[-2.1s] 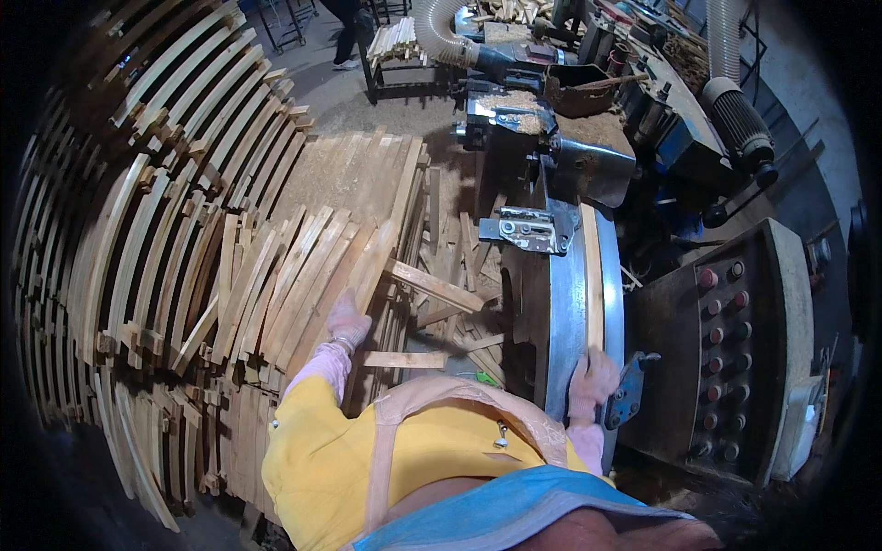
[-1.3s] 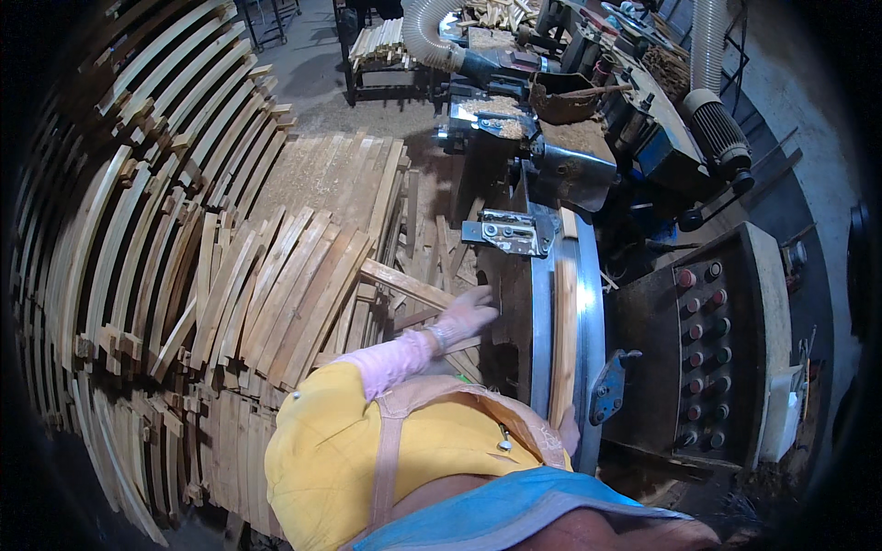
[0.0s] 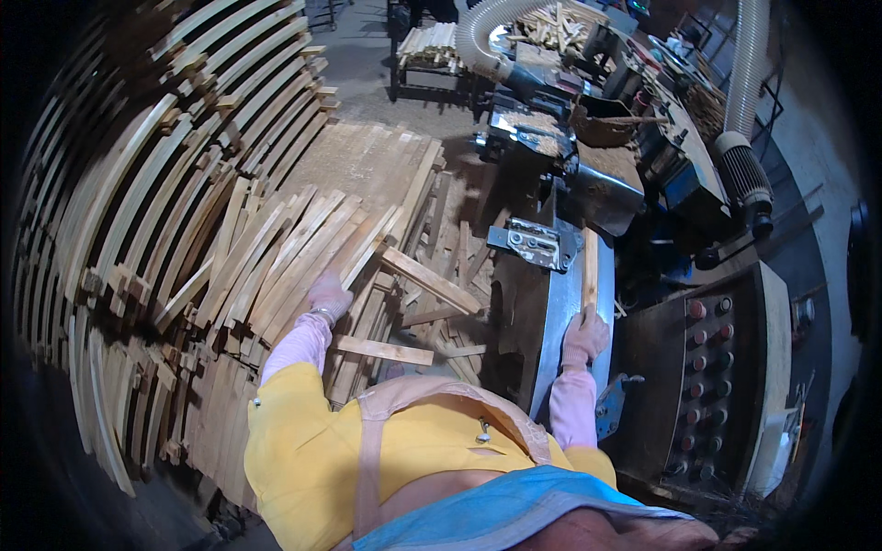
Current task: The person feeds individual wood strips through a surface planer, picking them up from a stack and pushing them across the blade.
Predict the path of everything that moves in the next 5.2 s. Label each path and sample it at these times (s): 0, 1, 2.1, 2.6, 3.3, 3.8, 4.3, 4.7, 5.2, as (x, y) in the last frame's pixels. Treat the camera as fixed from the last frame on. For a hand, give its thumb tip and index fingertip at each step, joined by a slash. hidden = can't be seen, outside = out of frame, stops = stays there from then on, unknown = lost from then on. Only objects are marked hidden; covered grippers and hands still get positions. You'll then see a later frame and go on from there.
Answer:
pale wood strip: (368, 248) (584, 298) hidden hidden hidden hidden hidden hidden hidden
pale wood strip: (354, 245) (626, 291) (588, 269) (593, 247) hidden hidden hidden hidden hidden
pale wood strip: hidden (331, 286) (356, 231) (546, 248) (610, 210) (582, 340) (591, 279) (592, 248) hidden
pale wood strip: hidden hidden hidden hidden hidden (343, 254) (357, 190) (525, 260) (588, 296)
pale wood strip: hidden hidden hidden hidden hidden (329, 247) (350, 189) (524, 247) (640, 286)
left hand: (347, 294)/(336, 273) (478, 323)/(472, 309) (339, 279)/(329, 263) (544, 293)/(539, 279) (430, 278)/(419, 263) (319, 292)/(305, 263) (348, 248)/(337, 231) (530, 286)/(530, 276) (470, 335)/(460, 322)
right hand: (575, 319)/(583, 312) (566, 387)/(583, 388) (576, 321)/(586, 316) (519, 361)/(550, 335) (588, 288)/(608, 275) (555, 436)/(575, 426) (580, 324)/(587, 313) (502, 364)/(536, 337) (584, 353)/(610, 348)

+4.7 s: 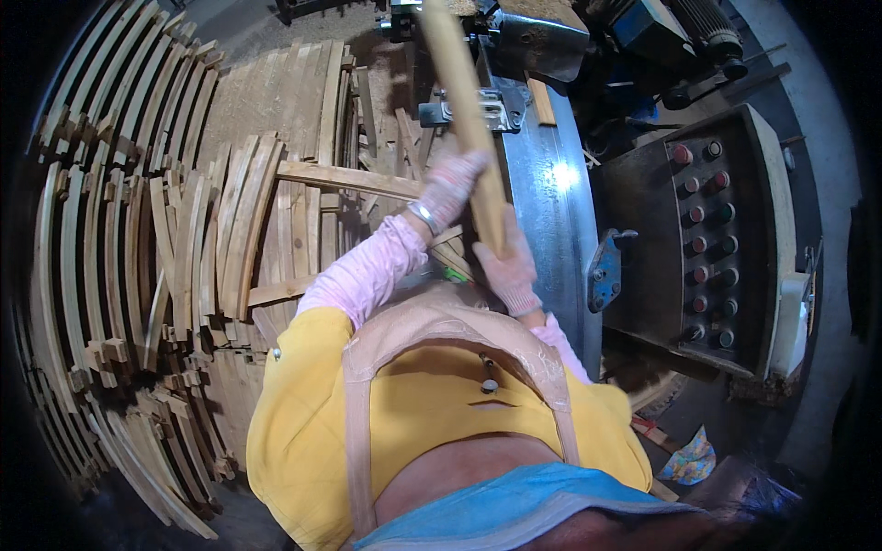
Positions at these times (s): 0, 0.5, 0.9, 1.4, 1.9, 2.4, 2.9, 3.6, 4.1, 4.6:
pale wood strip: (467, 131) (551, 154) (551, 154) hidden hidden hidden hidden hidden hidden hidden
pale wood strip: (462, 117) (609, 134) (568, 135) (551, 152) (534, 115) hidden hidden hidden hidden hidden
pale wood strip: (351, 179) (351, 179) (351, 179) (353, 181) (287, 120) (549, 225) (581, 104) (555, 208) (542, 133) (540, 105)
pale wood strip: hidden hidden hidden hidden (292, 131) (543, 234) (545, 130) (545, 130) hidden hidden
pale wood strip: (281, 291) (281, 291) (281, 291) (281, 291) (281, 291) (281, 291) (281, 291) (330, 263) (233, 191) (488, 140)
left hand: (480, 158)/(478, 147) (434, 227)/(421, 216) (385, 216)/(369, 196) (356, 194)/(360, 178) (258, 83)/(266, 84) (454, 197)/(453, 184) (410, 206)/(401, 194) (309, 287)/(305, 263) (243, 176)/(234, 173) (493, 140)/(492, 139)
right hand: (476, 250)/(505, 211) (563, 217)/(591, 206) (555, 223)/(576, 211) (560, 229)/(581, 215) (459, 173)/(467, 136) (532, 330)/(560, 311) (562, 182)/(591, 170) (559, 309)/(580, 294) (546, 190)/(557, 181) (503, 288)/(535, 256)

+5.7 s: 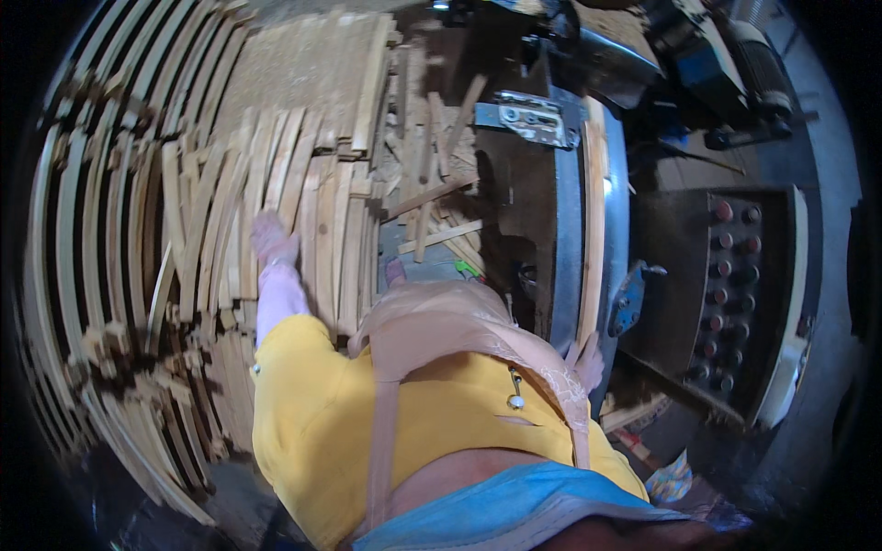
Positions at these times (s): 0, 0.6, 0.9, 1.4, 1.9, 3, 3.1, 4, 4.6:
pale wood strip: (593, 227) (601, 190) (591, 164) (591, 164) hidden hidden hidden hidden hidden
pale wood strip: (296, 179) (336, 143) (466, 126) (605, 243) (591, 159) hidden hidden hidden hidden
pale wood strip: hidden hidden hidden (261, 187) (358, 147) (590, 151) (590, 151) hidden hidden
pale wood strip: hidden hidden hidden hidden hidden (254, 183) (252, 183) (600, 125) hidden
pale wood strip: hidden hidden hidden hidden hidden (264, 184) (264, 184) (413, 159) (599, 183)
left hand: (297, 225)/(270, 207) (339, 185)/(324, 172) (463, 179)/(461, 167) (270, 228)/(250, 220) (364, 173)/(358, 171) (270, 223)/(253, 221) (277, 214)/(264, 216) (421, 152)/(430, 171) (295, 201)/(275, 203)
right hand: (576, 342)/(599, 332) (593, 270)/(625, 269) (496, 196)/(500, 179) (594, 309)/(609, 295) (516, 149)/(516, 135) (545, 138)/(550, 133) (522, 140)/(526, 132) (576, 147)/(580, 141) (590, 256)/(602, 245)

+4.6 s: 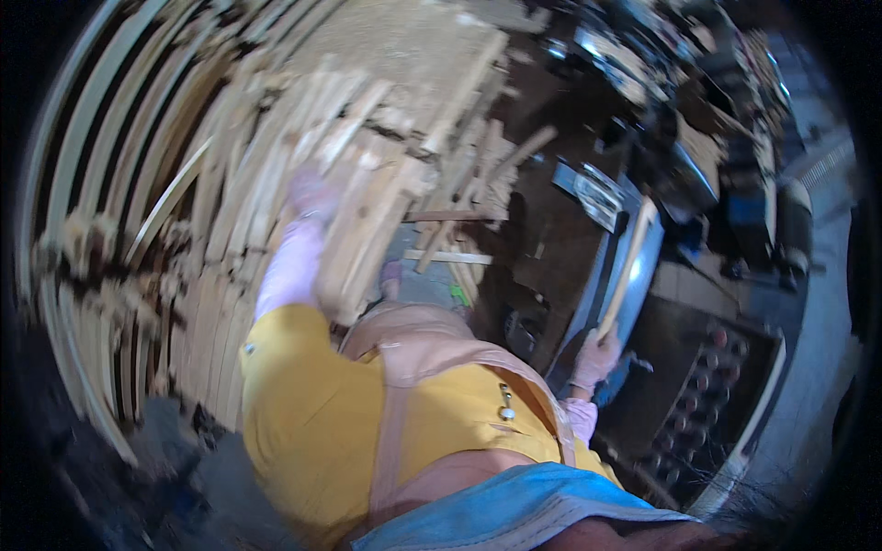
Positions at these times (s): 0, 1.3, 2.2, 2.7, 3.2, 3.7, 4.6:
pale wood strip: (345, 131) (630, 270) hidden hidden hidden hidden hidden
pale wood strip: hidden (237, 173) (632, 276) (644, 220) (656, 218) hidden hidden
pale wood strip: hidden hidden (245, 117) (285, 127) (493, 167) (589, 325) (613, 273)
pale wood strip: hidden (215, 171) (233, 108) (278, 121) (518, 135) (593, 354) (642, 342)
left hand: (340, 172)/(316, 164) (242, 229)/(224, 229) (247, 167)/(210, 151) (269, 170)/(250, 157) (521, 143)/(503, 138) (574, 366)/(574, 346) (578, 340)/(593, 331)
right hand: (596, 331)/(608, 325) (602, 322)/(615, 320) (592, 331)/(616, 328) (627, 243)/(632, 244) (491, 264)/(532, 237) (534, 413)/(564, 411) (564, 385)/(593, 391)

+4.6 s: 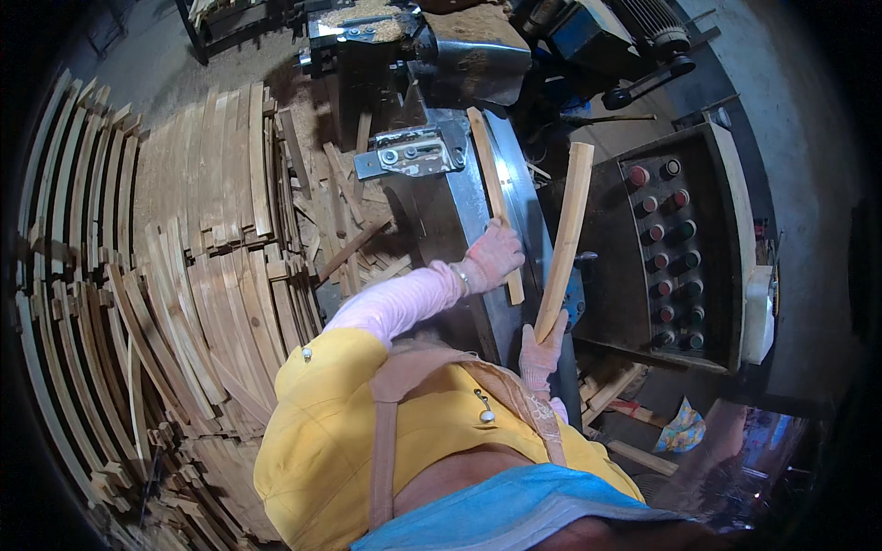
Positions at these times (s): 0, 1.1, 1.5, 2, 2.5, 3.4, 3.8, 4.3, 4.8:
pale wood strip: (493, 200) (489, 147) hidden hidden hidden hidden hidden hidden hidden
pale wood strip: (565, 241) (540, 117) (497, 217) (484, 164) (464, 141) hidden hidden hidden hidden
pale wood strip: hidden hidden (170, 292) (172, 311) (278, 166) (501, 96) (519, 256) (491, 170) (475, 140)
pale wood strip: hidden hidden hidden hidden (188, 310) (188, 310) (188, 310) (181, 265) (418, 191)
pale wood strip: hidden hidden hidden hidden (172, 325) (172, 325) (172, 325) (167, 287) (333, 236)
left hand: (506, 283)/(515, 264) (271, 307)/(255, 297) (210, 328)/(182, 332) (208, 360)/(180, 359) (367, 249)/(357, 245) (346, 257)/(328, 248) (219, 340)/(180, 344) (230, 325)/(215, 319) (373, 248)/(383, 239)
right hand: (528, 329)/(562, 313) (520, 190)/(549, 177) (514, 285)/(528, 266) (508, 210)/(515, 199) (356, 306)/(356, 256) (502, 194)/(527, 175) (537, 355)/(555, 337) (493, 230)/(513, 220) (446, 259)/(446, 249)

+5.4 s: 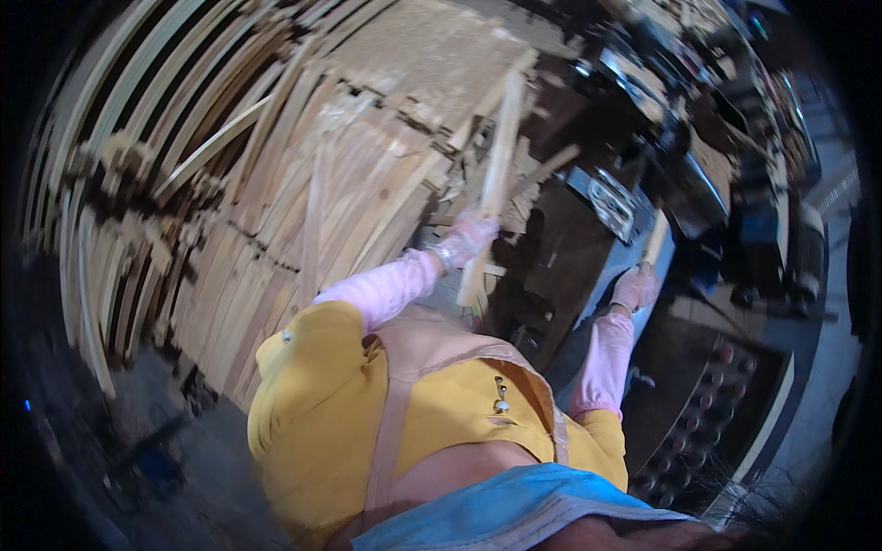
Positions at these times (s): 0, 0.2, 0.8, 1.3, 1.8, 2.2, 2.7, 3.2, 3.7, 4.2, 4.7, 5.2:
pale wood strip: (492, 186) (513, 165) (638, 271) (643, 235) hidden hidden hidden hidden hidden hidden hidden hidden
pale wood strip: (314, 220) (314, 220) (316, 189) (464, 126) (629, 293) (641, 254) hidden hidden hidden hidden hidden hidden
pale wood strip: (278, 146) (278, 146) (278, 146) (278, 146) (288, 129) (384, 89) (637, 247) (653, 228) hidden hidden hidden hidden
pale wood strip: (269, 117) (269, 117) (269, 117) (269, 117) (269, 117) (269, 117) (278, 95) (366, 102) (616, 193) (652, 243) (657, 210) hidden
tan wood strip: hidden hidden hidden hidden hidden (298, 115) (298, 115) (298, 115) (298, 115) (323, 109) (481, 86) (585, 311)
whitish wood strip: (214, 143) (214, 143) (214, 143) (214, 143) (214, 143) (214, 143) (214, 143) (214, 143) (214, 143) (305, 124) (467, 85) (519, 192)
left hand: (497, 224)/(494, 228) (522, 215)/(512, 200) (323, 224)/(299, 224) (484, 132)/(483, 136) (285, 173)/(261, 170) (398, 119)/(406, 128) (275, 130)/(253, 123) (368, 134)/(366, 128) (314, 147)/(301, 148) (305, 180)/(283, 168) (470, 189)/(464, 174) (493, 213)/(492, 211)
right hand: (638, 268)/(641, 267) (528, 221)/(519, 219) (609, 331)/(623, 326) (498, 208)/(492, 208) (601, 353)/(615, 354) (606, 197)/(605, 192) (602, 327)/(620, 319) (643, 236)/(646, 236) (587, 283)/(603, 272) (638, 278)/(644, 280) (466, 220)/(488, 193) (541, 394)/(565, 390)

